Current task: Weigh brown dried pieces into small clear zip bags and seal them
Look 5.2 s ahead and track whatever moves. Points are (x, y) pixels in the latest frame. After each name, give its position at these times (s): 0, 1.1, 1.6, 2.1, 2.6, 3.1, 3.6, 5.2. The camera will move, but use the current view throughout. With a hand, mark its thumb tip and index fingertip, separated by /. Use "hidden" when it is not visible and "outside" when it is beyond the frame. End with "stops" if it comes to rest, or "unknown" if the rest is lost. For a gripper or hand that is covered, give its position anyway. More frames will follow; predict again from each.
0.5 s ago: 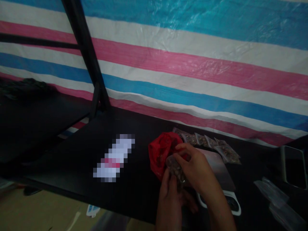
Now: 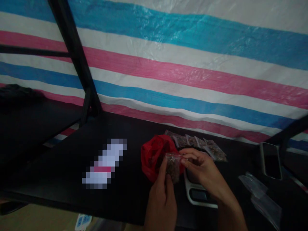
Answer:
small clear zip bag of brown dried pieces: (173, 167) (199, 162) (200, 163) (203, 165) (177, 168) (168, 171) (167, 172) (199, 165)
right hand: (179, 158)/(178, 154) (223, 153)/(217, 154) (214, 154)/(209, 153) (217, 157)/(215, 160) (180, 150)/(177, 146) (165, 153)/(164, 150) (165, 155)/(164, 151) (223, 155)/(216, 156)

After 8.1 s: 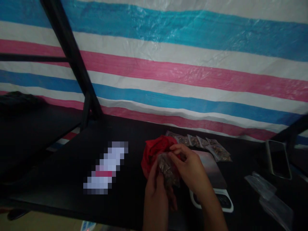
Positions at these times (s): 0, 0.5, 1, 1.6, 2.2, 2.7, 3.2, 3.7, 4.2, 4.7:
small clear zip bag of brown dried pieces: (168, 169) (182, 161) (201, 164) (201, 164) (201, 165) (210, 168) (189, 159) (181, 160) (180, 162) (177, 165)
left hand: (162, 167)/(158, 161) (170, 166)/(167, 153) (182, 171)/(181, 167) (174, 175)/(175, 172) (166, 174)/(167, 170) (187, 159)/(183, 151) (182, 154)/(185, 154) (175, 150)/(176, 153) (174, 154)/(175, 156) (172, 157)/(174, 158)
right hand: (169, 152)/(168, 150) (196, 152)/(194, 153) (224, 154)/(218, 152) (228, 156)/(220, 153) (212, 159)/(208, 158) (215, 157)/(213, 155) (195, 148)/(197, 143) (188, 148)/(192, 141) (185, 151)/(189, 145) (182, 156)/(188, 147)

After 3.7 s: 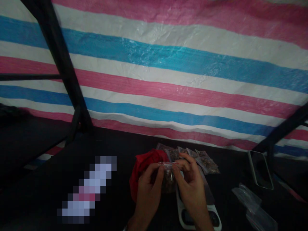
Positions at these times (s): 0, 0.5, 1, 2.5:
small clear zip bag of brown dried pieces: (168, 176) (167, 179) (164, 183) (209, 164)
left hand: (163, 166)/(164, 169) (162, 170)/(163, 171) (160, 173)/(163, 174) (140, 167)/(138, 160)
right hand: (174, 164)/(179, 156) (171, 168)/(177, 160) (168, 173)/(175, 162) (210, 152)/(213, 151)

